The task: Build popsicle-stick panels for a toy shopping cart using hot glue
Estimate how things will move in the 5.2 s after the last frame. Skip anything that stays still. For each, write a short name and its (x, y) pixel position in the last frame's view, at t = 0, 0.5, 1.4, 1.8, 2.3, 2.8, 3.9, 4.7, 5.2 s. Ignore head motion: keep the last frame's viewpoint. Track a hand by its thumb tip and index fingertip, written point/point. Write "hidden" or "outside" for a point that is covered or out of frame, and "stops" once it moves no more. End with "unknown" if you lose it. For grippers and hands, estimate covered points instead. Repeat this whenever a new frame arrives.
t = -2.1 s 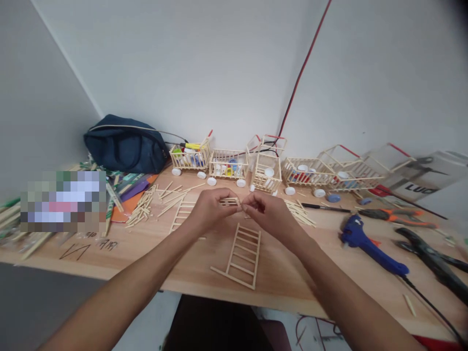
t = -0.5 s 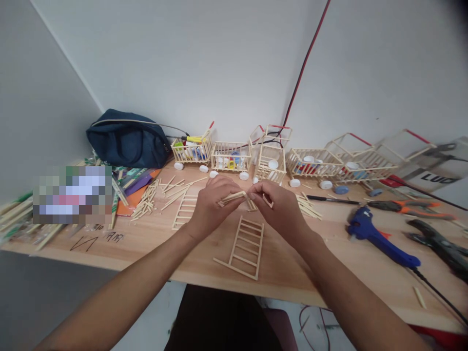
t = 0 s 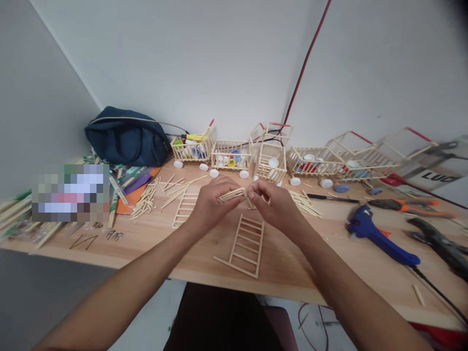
left hand: (246, 196)/(244, 196) (248, 198)/(241, 201) (247, 204)/(240, 202) (246, 205)/(241, 202) (248, 206)/(243, 203) (248, 201)/(243, 201) (248, 201)/(241, 199) (254, 210)/(247, 207) (254, 211)/(247, 205)
right hand: (251, 194)/(253, 200) (251, 194)/(251, 200) (247, 198)/(250, 201) (248, 200)/(250, 207) (252, 199)/(253, 209) (248, 197)/(251, 199) (252, 198)/(253, 200) (259, 211)/(260, 216) (256, 207)/(266, 216)

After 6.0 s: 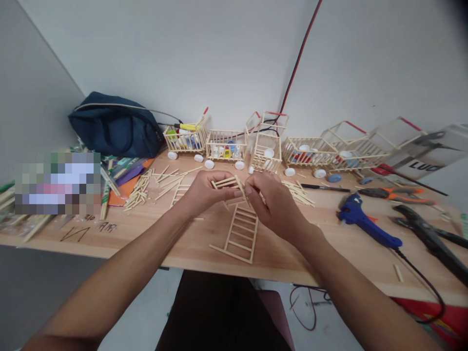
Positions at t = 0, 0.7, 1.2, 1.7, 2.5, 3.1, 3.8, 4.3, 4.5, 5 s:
small wooden stick panel: (231, 189) (218, 172) (223, 179) (237, 178) (235, 177) (231, 178) stops
large ladder-shaped stick panel with protruding handle: (241, 232) (241, 232) (241, 232) (241, 232) (241, 232) (241, 232) (243, 234) (250, 243) (250, 243) (259, 242)
left hand: (244, 195)/(238, 191) (231, 174)/(225, 168) (235, 183)/(223, 170) (236, 178)/(232, 175) unknown
right hand: (247, 188)/(251, 198) (250, 160)/(253, 169) (233, 177)/(235, 179) (241, 177)/(248, 181) (239, 182)/(245, 187) (243, 189)/(245, 190) (258, 223)/(263, 228) (264, 225)/(264, 227) (264, 226)/(264, 227) (270, 221)/(269, 225)

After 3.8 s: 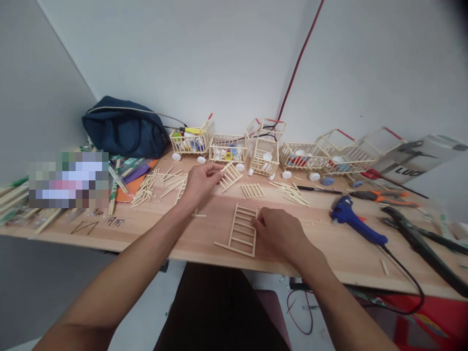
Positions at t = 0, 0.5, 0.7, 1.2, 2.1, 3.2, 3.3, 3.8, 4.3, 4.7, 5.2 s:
large ladder-shaped stick panel with protruding handle: (244, 229) (251, 236) (251, 236) (259, 236) (275, 196) (266, 202) (266, 201) (264, 202) (264, 201) (267, 200) (268, 199)
left hand: (226, 174)/(226, 170) (225, 174)/(227, 170) (225, 175)/(227, 171) (227, 176)/(228, 174) (230, 181)/(239, 174) (234, 183)/(241, 177) (234, 183)/(241, 177) (237, 183)/(242, 177) (239, 182)/(241, 178) (239, 182)/(241, 177) (235, 180)/(238, 176)
right hand: (257, 220)/(262, 225) (263, 222)/(263, 225) (263, 223)/(263, 225) (268, 218)/(267, 222) (263, 192)/(250, 190) (251, 191)/(241, 194) (250, 191)/(241, 195) (249, 196)/(242, 196) (249, 203)/(242, 197) (252, 198)/(243, 195) (253, 199)/(243, 196)

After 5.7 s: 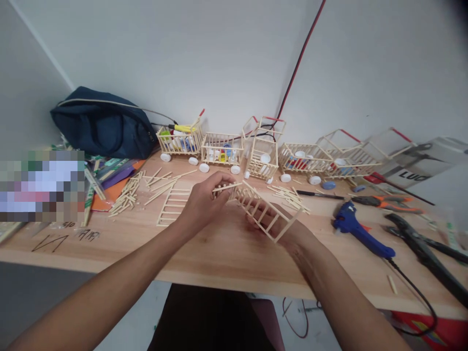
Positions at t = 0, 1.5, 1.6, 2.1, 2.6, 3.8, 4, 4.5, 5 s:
large ladder-shaped stick panel with protruding handle: (266, 214) (268, 211) (267, 211) (268, 212) (267, 211) (267, 211) (267, 212) (269, 211) (275, 208)
left hand: (229, 191)/(234, 185) (232, 188)/(238, 181) (232, 189)/(238, 181) (232, 188)/(239, 182) (232, 191)/(240, 183) (233, 189)/(240, 180) (231, 189)/(240, 180) (237, 189)/(238, 179) (238, 181)/(239, 178)

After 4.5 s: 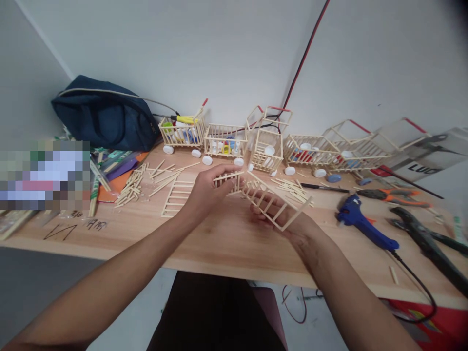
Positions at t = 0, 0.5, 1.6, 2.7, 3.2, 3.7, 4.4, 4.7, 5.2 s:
small wooden stick panel: (229, 181) (229, 180) (232, 192) stops
large ladder-shaped stick panel with protruding handle: (273, 203) (279, 200) hidden (265, 217) (265, 220) (264, 219) stops
left hand: (241, 180)/(242, 171) (242, 172)/(243, 169) (247, 189)/(251, 186) stops

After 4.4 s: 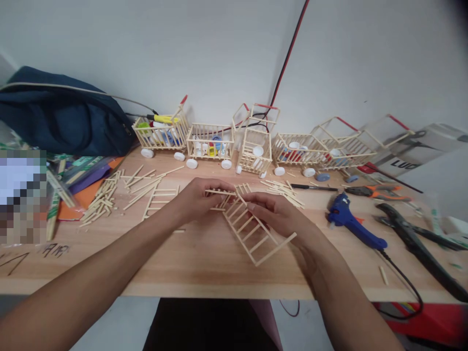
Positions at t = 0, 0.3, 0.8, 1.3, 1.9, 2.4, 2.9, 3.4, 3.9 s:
large ladder-shaped stick panel with protruding handle: (253, 230) (252, 229) (250, 229) (250, 229) (240, 237) stops
left hand: (234, 198)/(237, 193) (233, 198)/(236, 192) (234, 198)/(237, 194) (236, 201)/(236, 193) (229, 207)/(237, 191) stops
right hand: (244, 206)/(235, 203) (243, 206)/(234, 200) (242, 208)/(232, 200) (244, 207)/(233, 198) (235, 210)/(235, 208) (264, 176)/(270, 173) (266, 173)/(268, 176) (270, 172)/(266, 170) (265, 168)/(266, 168)

